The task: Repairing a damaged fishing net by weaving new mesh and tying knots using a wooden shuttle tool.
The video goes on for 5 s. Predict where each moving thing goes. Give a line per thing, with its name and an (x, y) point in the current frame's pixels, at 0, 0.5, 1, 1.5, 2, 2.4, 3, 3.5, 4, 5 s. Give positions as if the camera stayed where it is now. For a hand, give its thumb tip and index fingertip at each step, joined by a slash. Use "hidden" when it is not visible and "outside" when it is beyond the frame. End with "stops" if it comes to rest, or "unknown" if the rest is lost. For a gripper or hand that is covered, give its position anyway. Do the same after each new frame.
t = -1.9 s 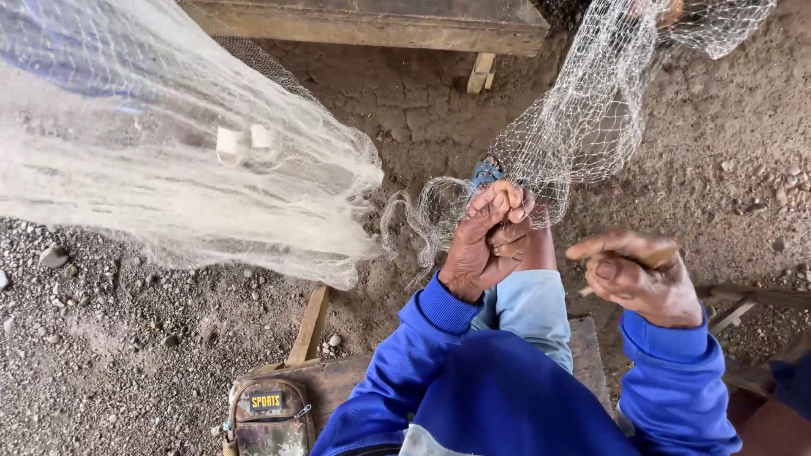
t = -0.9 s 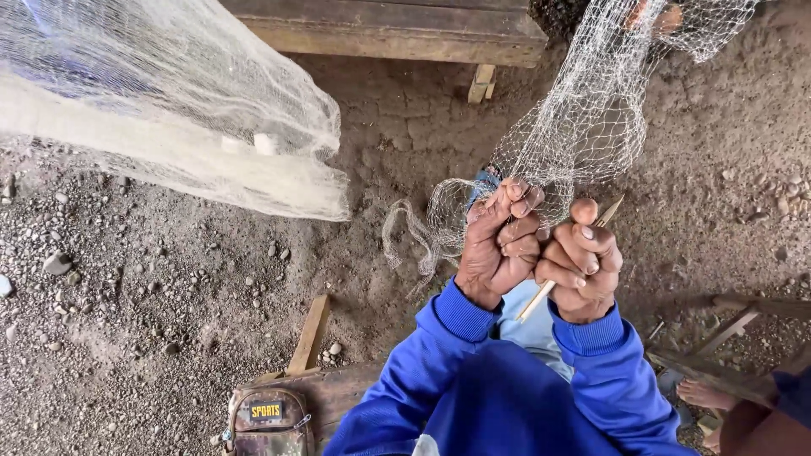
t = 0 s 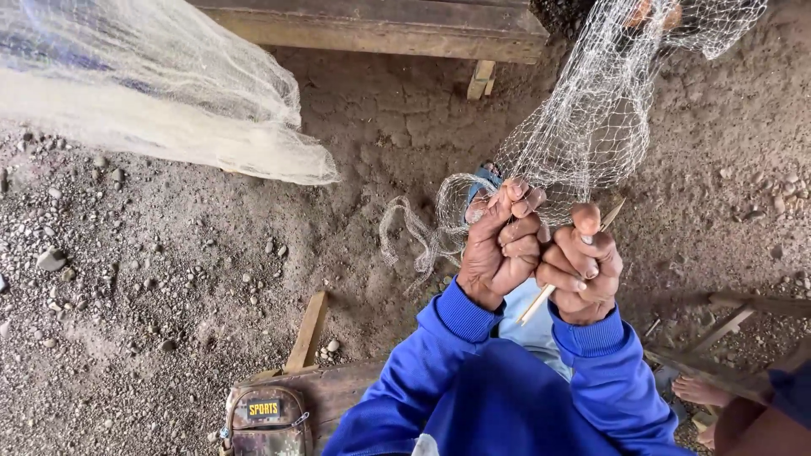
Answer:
right hand: (580, 240)/(591, 228) (578, 239)/(586, 231) (565, 250)/(561, 254) (572, 245)/(574, 245) (562, 251)/(561, 251) (555, 250)/(550, 251) (551, 258)/(545, 256) (561, 260)/(557, 260) (565, 250)/(569, 252) (575, 240)/(578, 246)

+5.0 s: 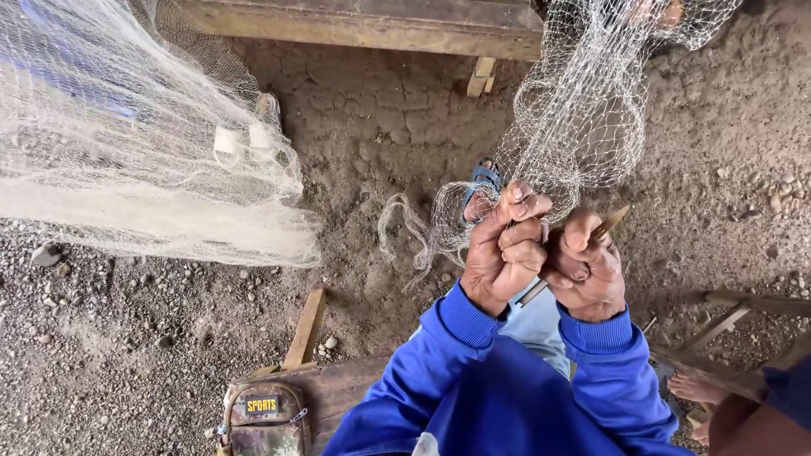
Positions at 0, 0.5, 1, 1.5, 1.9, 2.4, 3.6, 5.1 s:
wooden netting shuttle: (574, 257) (590, 276) (579, 283) (578, 294) hidden hidden hidden hidden
white wide-mesh fishing net: (580, 111) (571, 113) (580, 118) (587, 124) (596, 129) (602, 129) (619, 147) (586, 135)
left hand: (511, 201)/(513, 200) (506, 194)/(515, 196) (519, 220)/(522, 207) (530, 230)/(529, 216) (542, 231)/(528, 230) (535, 233)/(533, 228) (563, 269)/(564, 253) (541, 248)/(548, 245)
right hand: (578, 240)/(581, 245) (567, 269)/(558, 260) (542, 280)/(530, 273) (543, 289)/(530, 282) (544, 300)/(530, 289) (536, 299)/(523, 286) outside (548, 252)/(558, 239)

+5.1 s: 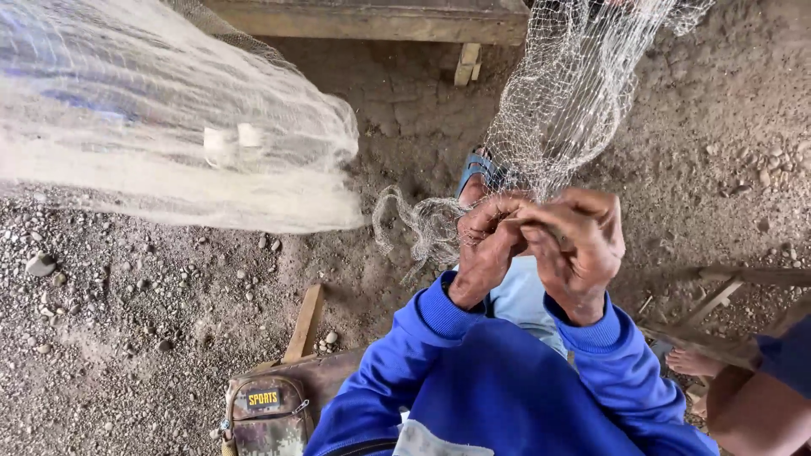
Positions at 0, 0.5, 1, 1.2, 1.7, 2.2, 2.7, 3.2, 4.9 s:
wooden netting shuttle: hidden (687, 292) (743, 358) (742, 365) (673, 344) (567, 312) (413, 266) hidden (621, 180)
white wide-mesh fishing net: (564, 101) (567, 107) (559, 106) (550, 106) (539, 97) (545, 91) (540, 91) (547, 94) (546, 101)
left hand: (526, 218)/(533, 215) (516, 209)/(521, 204) (521, 213)/(515, 212) (520, 217)/(516, 215) (519, 221)/(514, 210) (529, 224)/(528, 217) (427, 306)/(489, 204) (523, 222)/(523, 223) (529, 222)/(531, 225)
right hand: (530, 218)/(540, 204) (765, 320)/(771, 316) (778, 352)/(806, 348) (765, 386)/(773, 382) (759, 417)/(745, 410) (497, 361)/(478, 364) (437, 295)/(420, 282) (582, 215)/(587, 204) (574, 202)/(584, 206)

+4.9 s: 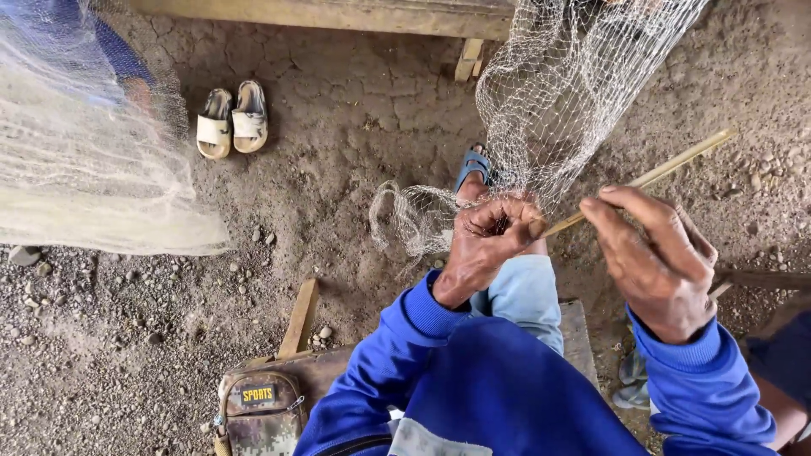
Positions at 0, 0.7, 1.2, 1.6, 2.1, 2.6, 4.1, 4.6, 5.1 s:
wooden netting shuttle: (634, 185) (586, 216) (743, 208) (629, 197) (620, 194) (610, 197) (579, 210) (552, 369) hidden
white wide-mesh fishing net: (558, 101) (555, 101) (554, 98) (557, 97) (551, 98) (549, 97) (554, 99) (541, 96) (542, 101)
left hand: (535, 224)/(537, 226) (529, 224)/(530, 221) (538, 226)/(536, 221) (536, 226)/(524, 233) (533, 232)/(527, 222) (518, 230)/(508, 224) (516, 224)/(508, 219) (523, 218)/(524, 211) (518, 217)/(526, 218)
right hand: (582, 205)/(597, 211) (575, 247)/(557, 232) (795, 330)/(753, 253) (595, 198)/(596, 201) (597, 196)/(601, 189) (590, 197)/(593, 192) (598, 234)/(576, 210) (544, 376)/(538, 367) (572, 353)/(546, 361)

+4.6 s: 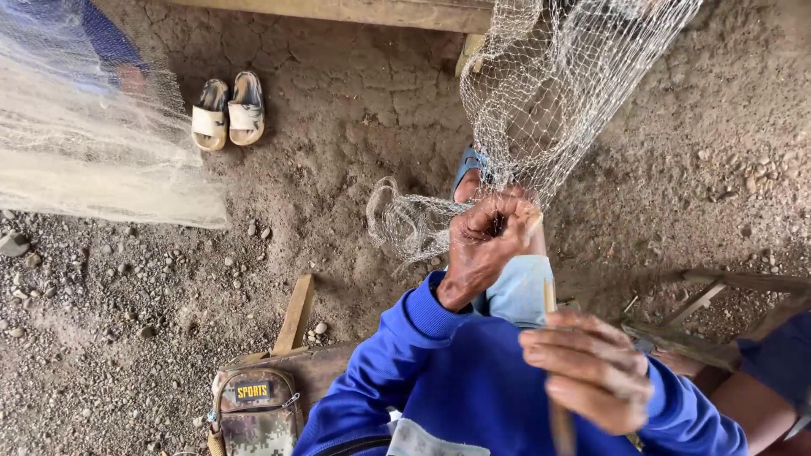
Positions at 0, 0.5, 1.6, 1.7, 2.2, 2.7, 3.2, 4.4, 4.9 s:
wooden netting shuttle: (556, 374) hidden (533, 304) (525, 304) (593, 254) (583, 241) (553, 289) hidden (577, 248)
white wide-mesh fishing net: (550, 96) (549, 101) (556, 112) (550, 111) (548, 101) (548, 95) (564, 107) (547, 108) (552, 104)
left hand: (528, 220)/(529, 213) (522, 218)/(530, 220) (524, 229)/(518, 226) (515, 229)/(495, 229) (532, 222)/(530, 223) (512, 204)/(511, 197) (521, 205)/(535, 206) (522, 206)/(530, 198) (524, 203)/(535, 195)
right hand: (548, 381)/(542, 372) (577, 359)/(549, 365) (538, 311)/(526, 297) (540, 314)/(527, 300) (607, 244)/(582, 240) (584, 209)/(577, 213) (550, 253)/(550, 263) (561, 305)/(536, 294) (567, 259)/(577, 241)

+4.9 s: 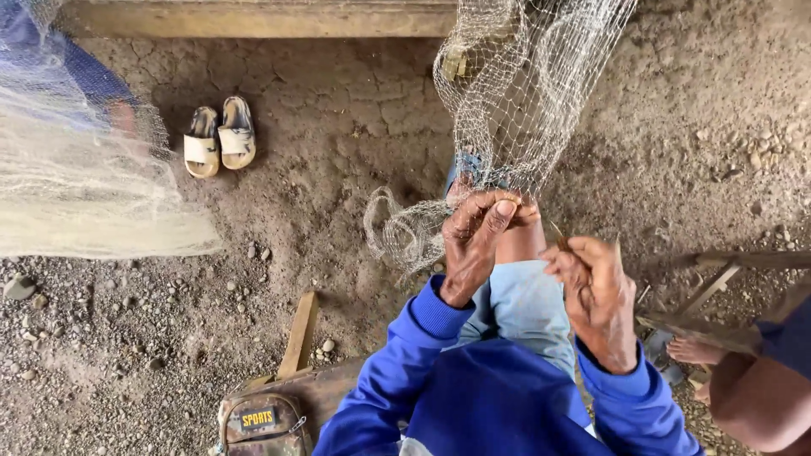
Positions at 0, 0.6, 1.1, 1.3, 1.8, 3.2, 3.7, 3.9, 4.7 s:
wooden netting shuttle: (565, 248) (564, 229) (568, 231) (568, 233) (558, 239) (446, 398) (435, 403) (429, 400) (447, 406)
white wide-mesh fishing net: (522, 101) (521, 111) (523, 114) (521, 114) (522, 120) (547, 130) stops
left hand: (505, 206)/(516, 196) (513, 214)/(523, 205) (511, 226)/(519, 209) (508, 223)/(516, 210) (507, 224)/(516, 218) (527, 241)/(539, 230) (528, 244)/(539, 232) stops
right hand: (556, 260)/(565, 241) (569, 233)/(569, 229) (574, 237)/(576, 232) (577, 240)/(580, 235) (561, 239)/(561, 233) (432, 446)/(422, 441) outside/(401, 446) (397, 451)/(393, 441) (423, 447)/(411, 437)

